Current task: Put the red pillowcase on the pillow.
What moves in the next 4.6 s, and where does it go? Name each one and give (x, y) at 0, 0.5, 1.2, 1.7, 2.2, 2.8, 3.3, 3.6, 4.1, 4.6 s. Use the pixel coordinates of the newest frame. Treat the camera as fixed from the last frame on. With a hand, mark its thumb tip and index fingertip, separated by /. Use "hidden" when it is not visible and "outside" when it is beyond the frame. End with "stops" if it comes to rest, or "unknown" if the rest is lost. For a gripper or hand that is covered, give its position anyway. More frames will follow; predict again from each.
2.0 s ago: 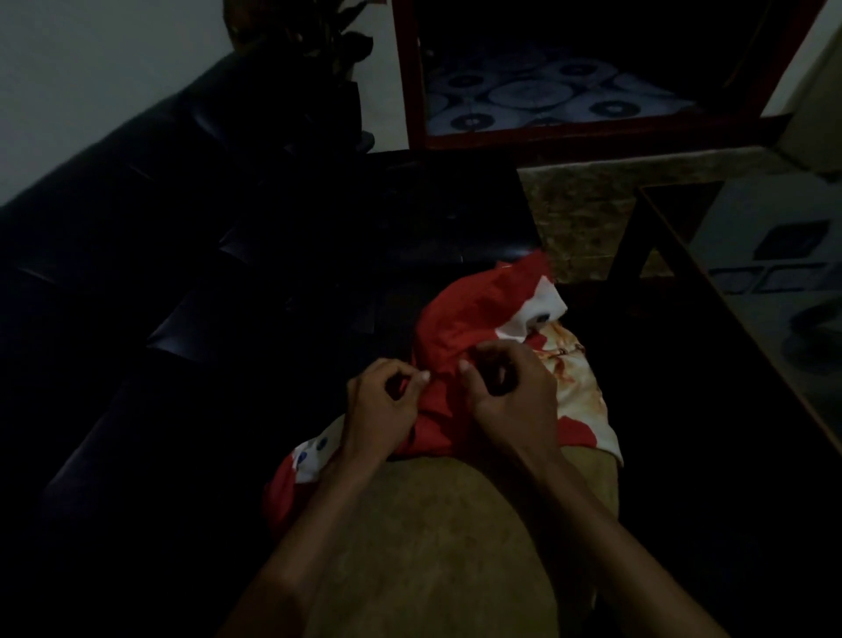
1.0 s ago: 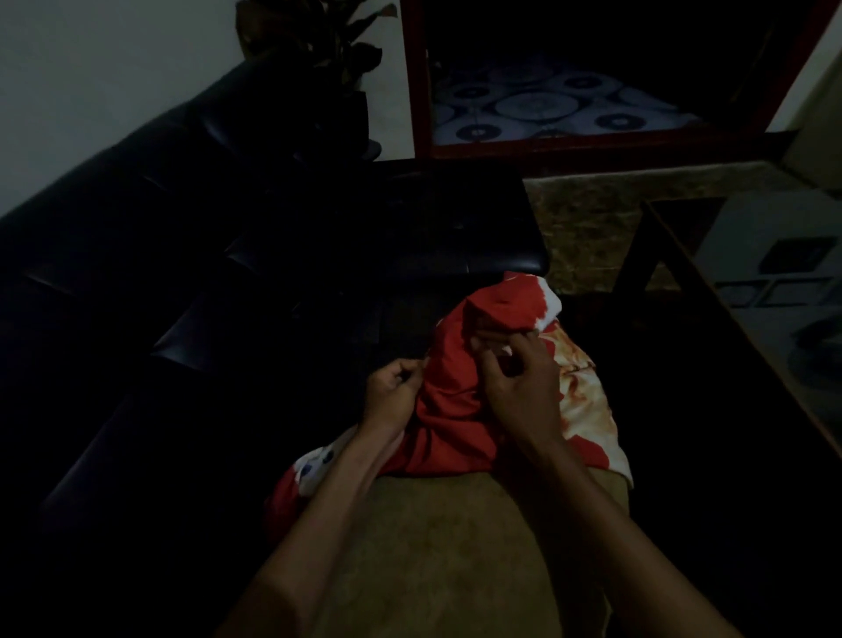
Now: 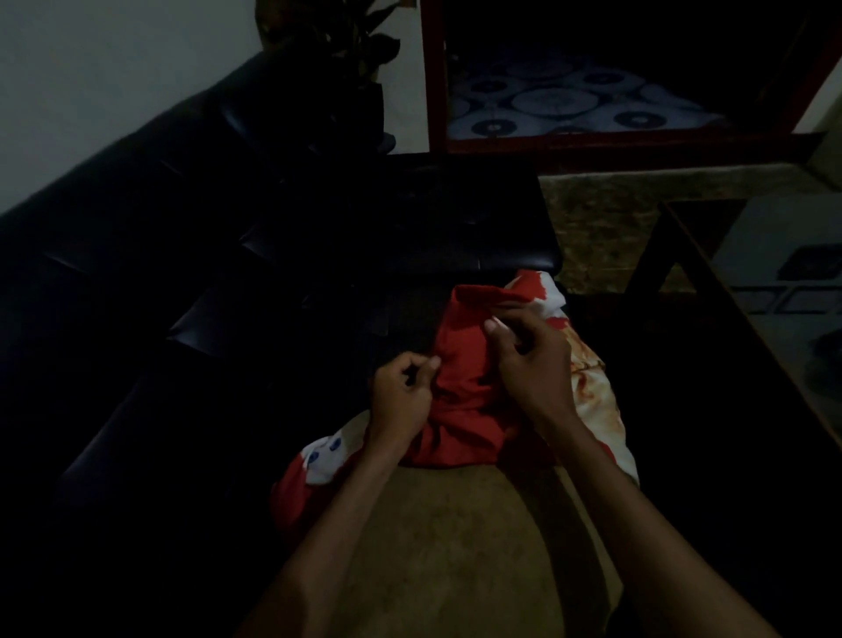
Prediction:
red cat-print pillowcase: (487, 379) (501, 387) (518, 379) (525, 379) (511, 386) (507, 386) (502, 378) stops
olive-brown pillow: (471, 513) (482, 528) (483, 512) (494, 506) (495, 512) (491, 521) (484, 505) stops
left hand: (433, 359)/(439, 373) (464, 388)/(455, 386) (494, 329)/(490, 365) (497, 343)/(501, 345) (476, 352)/(479, 362) (458, 349)/(483, 326) (460, 326)/(480, 327) (464, 332)/(466, 314) (474, 334)/(469, 357) (462, 360)/(468, 346)
right hand: (494, 320)/(489, 312) (535, 376)/(536, 383) (575, 318)/(571, 312) (568, 337)/(565, 343) (532, 374)/(543, 387) (544, 334)/(547, 329) (530, 313)/(533, 310) (533, 342)/(536, 351) (524, 334)/(531, 338) (499, 381)/(508, 379)

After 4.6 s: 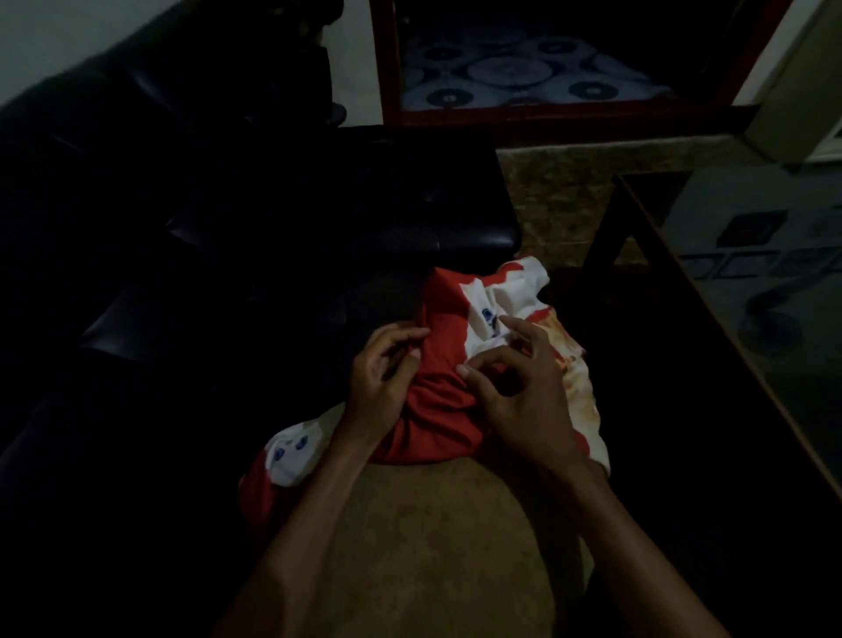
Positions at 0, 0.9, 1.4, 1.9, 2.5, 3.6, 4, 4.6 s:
red cat-print pillowcase: (460, 366) (459, 371) (458, 365) (463, 363) (457, 360) (461, 359) (456, 356) (490, 340)
olive-brown pillow: (450, 506) (447, 502) (442, 491) (441, 500) (434, 501) (450, 492) (447, 490) (477, 486)
left hand: (421, 351)/(427, 336) (415, 337)/(423, 320) (401, 319)/(409, 322) (412, 339)/(417, 332) (397, 363)/(403, 346) (442, 374)/(407, 366) (447, 332)/(409, 322) (475, 240)/(474, 222)
right hand: (461, 371)/(470, 369) (479, 306)/(480, 307) (479, 315)/(476, 326) (489, 334)/(495, 333) (444, 373)/(465, 367) (464, 305)/(466, 315) (461, 308)/(467, 319) (551, 267)/(539, 278)

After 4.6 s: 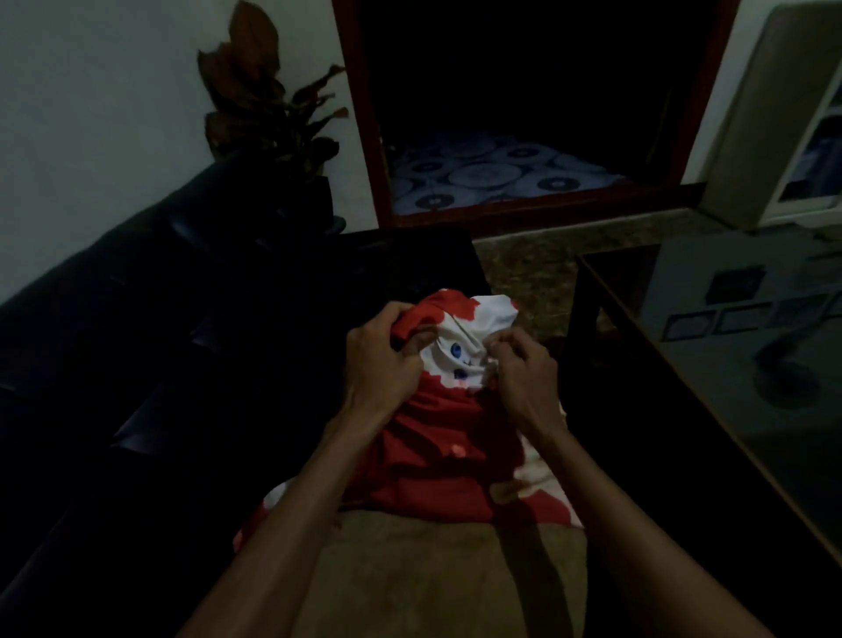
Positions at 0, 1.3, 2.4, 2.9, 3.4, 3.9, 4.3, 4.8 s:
red cat-print pillowcase: (450, 410) (510, 360) (456, 364) (435, 403) (423, 413) (413, 429) (421, 431) (408, 472)
olive-brown pillow: (447, 546) (469, 502) (505, 525) (487, 539) (494, 525) (486, 573) (497, 583) (521, 628)
left hand: (426, 330)/(424, 317) (378, 277)/(386, 255) (336, 265)/(320, 282) (363, 333)/(352, 342) (339, 350)/(330, 364) (335, 401)/(319, 400) (355, 565)/(357, 546) outside/(375, 605)
right hand: (495, 345)/(487, 354) (636, 309)/(670, 278) (534, 335)/(534, 339) (404, 484)/(405, 470) (387, 572)/(387, 574) (381, 551)/(371, 539) (397, 532)/(391, 532) outside

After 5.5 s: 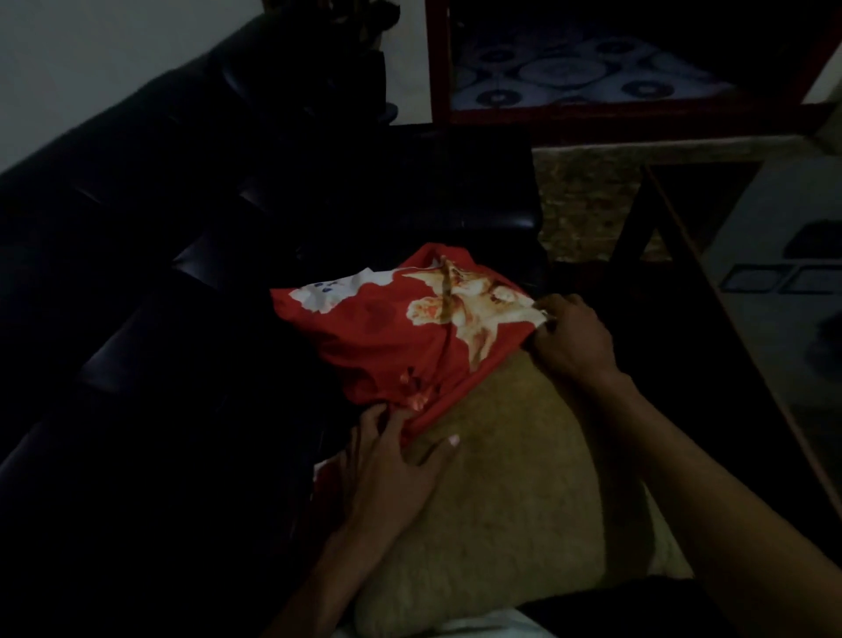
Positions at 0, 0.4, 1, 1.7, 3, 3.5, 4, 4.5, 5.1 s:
red cat-print pillowcase: (414, 329) (436, 322) (475, 316) (475, 340) (530, 248) (488, 267) (457, 308) (487, 245) (526, 363)
olive-brown pillow: (493, 447) (495, 442) (439, 438) (438, 461) (466, 394) (432, 404) (399, 413) (491, 384) (526, 496)
left hand: (455, 444)/(417, 405) (430, 427)/(407, 406) (360, 378)/(361, 369) (529, 468)/(505, 389) (446, 300)/(455, 284) (395, 326)/(398, 310) (379, 365)/(368, 333) (426, 288)/(420, 294) (434, 389)/(447, 343)
right hand: (530, 331)/(533, 312) (605, 374)/(606, 369) (543, 405)/(544, 403) (561, 422)/(551, 402) (484, 327)/(480, 305) (457, 345)/(475, 343) (432, 389)/(480, 354) (528, 262)/(533, 224) (535, 504)/(538, 477)

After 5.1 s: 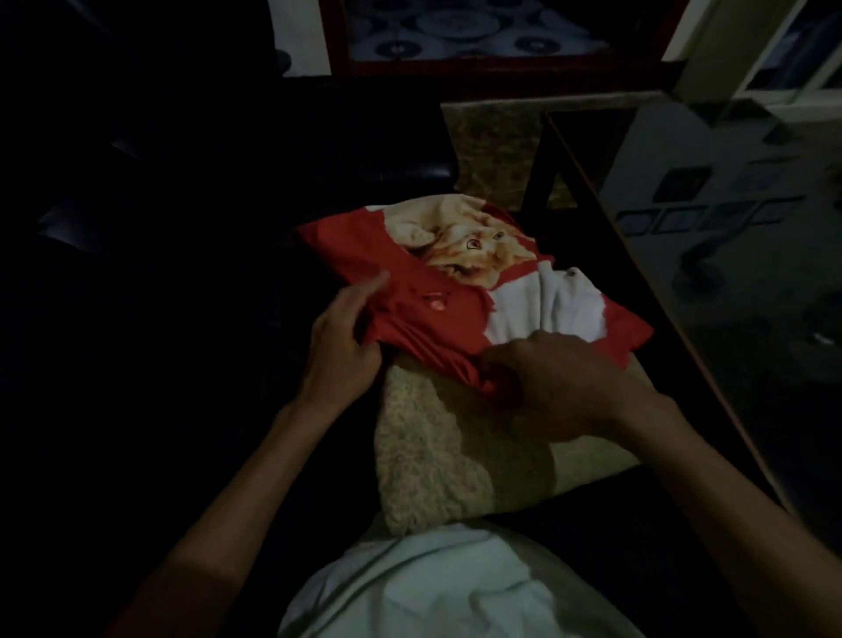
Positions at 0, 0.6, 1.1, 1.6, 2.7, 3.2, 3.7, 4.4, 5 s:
red cat-print pillowcase: (467, 287) (464, 308) (451, 306) (456, 302) (457, 305) (462, 301) (452, 283) (467, 286) (467, 290)
olive-brown pillow: (480, 408) (478, 418) (458, 426) (426, 429) (426, 435) (424, 433) (413, 410) (417, 416) (415, 426)
left hand: (380, 328)/(388, 280) (365, 333)/(379, 322) (376, 285)/(352, 274) (362, 240)/(336, 253) (338, 266)/(333, 284) (334, 243)/(338, 272) (322, 225)/(341, 254) (356, 253)/(355, 258) (354, 232)/(337, 251)
right hand: (489, 411)/(489, 388) (437, 295)/(445, 286) (418, 225)/(436, 222) (452, 243)/(445, 233) (457, 237)/(464, 234) (431, 227)/(444, 213) (349, 185)/(354, 190) (391, 200)/(392, 209) (393, 215)/(392, 220)

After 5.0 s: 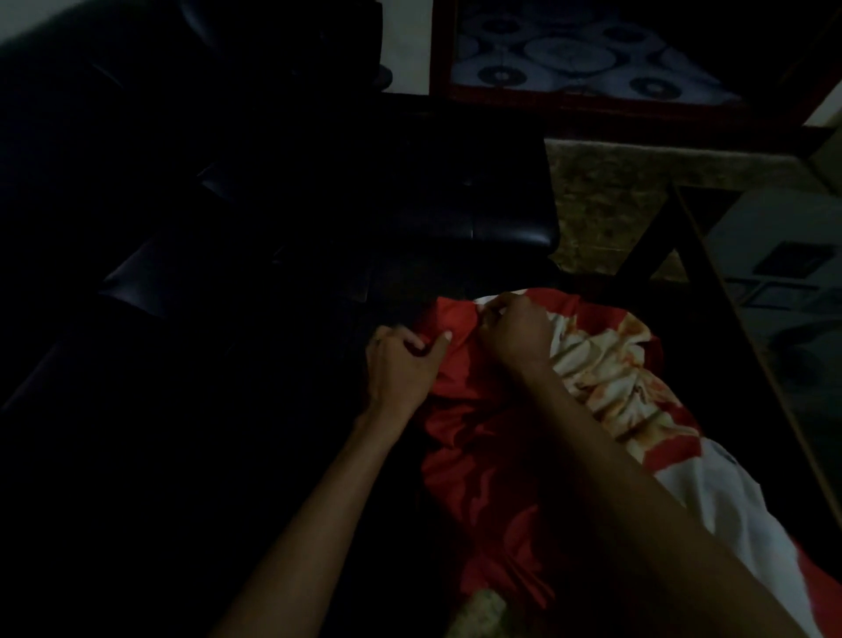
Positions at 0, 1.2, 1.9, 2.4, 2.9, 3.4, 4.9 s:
red cat-print pillowcase: (572, 434) (582, 456) (575, 451) (584, 466) (583, 499) (614, 600) outside
olive-brown pillow: (480, 614) outside outside outside outside outside outside
left hand: (445, 332)/(420, 348) (408, 283)/(408, 302) (414, 270)/(407, 281) (419, 284)/(405, 288) (486, 583)/(475, 527) outside outside
right hand: (491, 310)/(488, 313) (506, 406)/(513, 406) (481, 523)/(479, 521) (463, 630)/(478, 628) outside/(548, 583) outside outside

